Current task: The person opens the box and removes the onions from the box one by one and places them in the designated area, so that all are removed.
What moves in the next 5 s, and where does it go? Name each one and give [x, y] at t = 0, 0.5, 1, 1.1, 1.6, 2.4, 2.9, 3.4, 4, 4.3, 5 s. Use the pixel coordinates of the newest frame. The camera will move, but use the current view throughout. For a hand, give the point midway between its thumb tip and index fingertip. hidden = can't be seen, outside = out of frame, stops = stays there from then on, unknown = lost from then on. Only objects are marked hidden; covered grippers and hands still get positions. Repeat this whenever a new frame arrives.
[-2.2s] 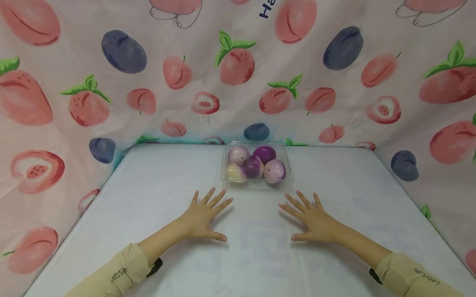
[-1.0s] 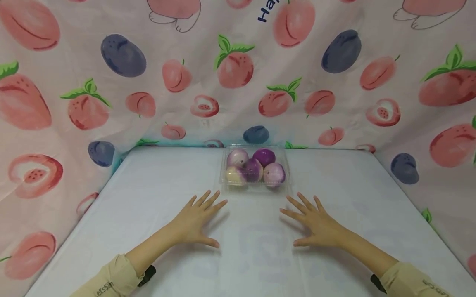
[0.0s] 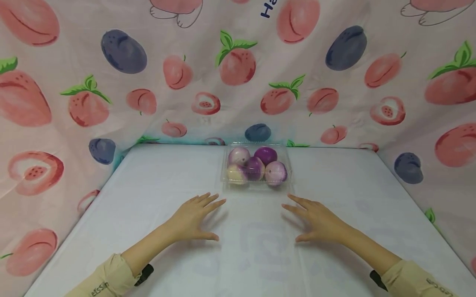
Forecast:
left hand: [224, 219] [219, 215] [216, 207] [214, 205] [209, 185] [213, 171] [223, 176] [225, 177] [224, 177] [224, 176] [216, 181]
right hand: [290, 223] [289, 214] [286, 204] [284, 202] [263, 190] [229, 175] [225, 180] [226, 179] [226, 176] [226, 175] [279, 174]

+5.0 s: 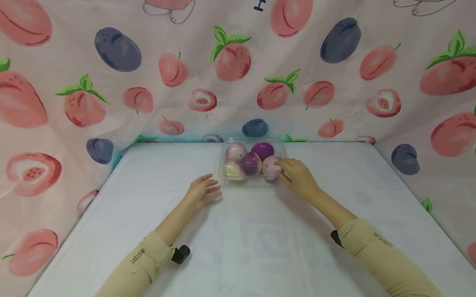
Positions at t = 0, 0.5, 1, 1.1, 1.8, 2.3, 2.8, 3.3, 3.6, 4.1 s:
left hand: [214, 178] [235, 185] [258, 182] [262, 181] [278, 176] [280, 179] [281, 184] [280, 193] [276, 196] [243, 173]
right hand: [276, 169] [291, 175] [289, 176] [288, 176] [291, 171] [293, 166] [293, 149] [295, 138] [295, 135] [297, 132]

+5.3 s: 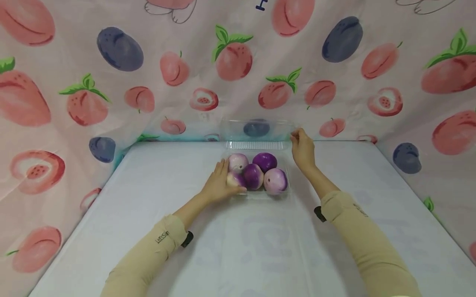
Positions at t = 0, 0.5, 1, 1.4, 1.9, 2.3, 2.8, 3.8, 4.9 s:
clear plastic clamshell box: [257, 167] [257, 175] [259, 179] [259, 180] [260, 181] stops
pale pink and purple onion: [275, 181] [276, 191] [279, 197] stops
deep purple onion: [265, 163] [264, 171] [267, 176] stops
left hand: [238, 173] [237, 183] [238, 187] [239, 188] [235, 191] stops
right hand: [293, 137] [293, 139] [293, 141] [292, 139] [290, 145] [288, 147] [286, 150] [287, 157] [286, 184]

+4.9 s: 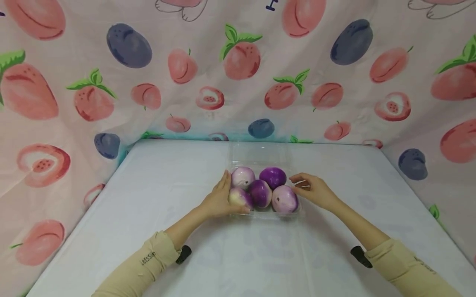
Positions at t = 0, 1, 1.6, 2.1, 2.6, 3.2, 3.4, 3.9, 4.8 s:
pale pink and purple onion: [285, 200] [285, 199] [286, 197] [288, 191] [294, 177] [310, 170] [316, 166] [319, 161] [311, 160]
right hand: [292, 185] [287, 194] [290, 191] [292, 186] [299, 176] [311, 169] [317, 166] [318, 159] [313, 157]

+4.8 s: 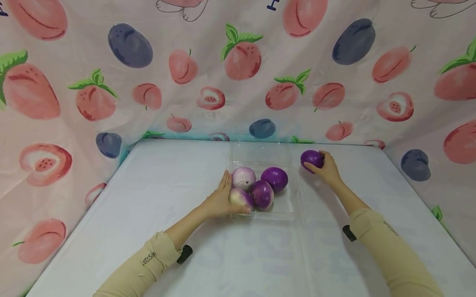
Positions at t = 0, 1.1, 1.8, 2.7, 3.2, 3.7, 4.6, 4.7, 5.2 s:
deep purple onion: [274, 179] [274, 179] [274, 179] [274, 179] [274, 179] [274, 180] [278, 177] [280, 176] [286, 172]
right hand: [314, 158] [311, 162] [309, 159] [286, 170] [279, 179] [275, 181] [280, 177] unknown

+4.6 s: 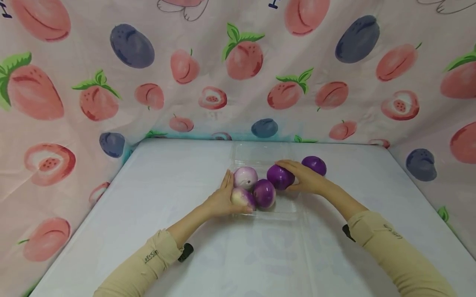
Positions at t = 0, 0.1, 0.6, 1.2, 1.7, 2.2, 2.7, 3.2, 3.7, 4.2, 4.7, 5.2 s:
deep purple onion: [280, 177] [282, 176] [288, 172] [301, 168] [316, 166] [332, 165] [338, 163] [342, 164] [342, 169] stops

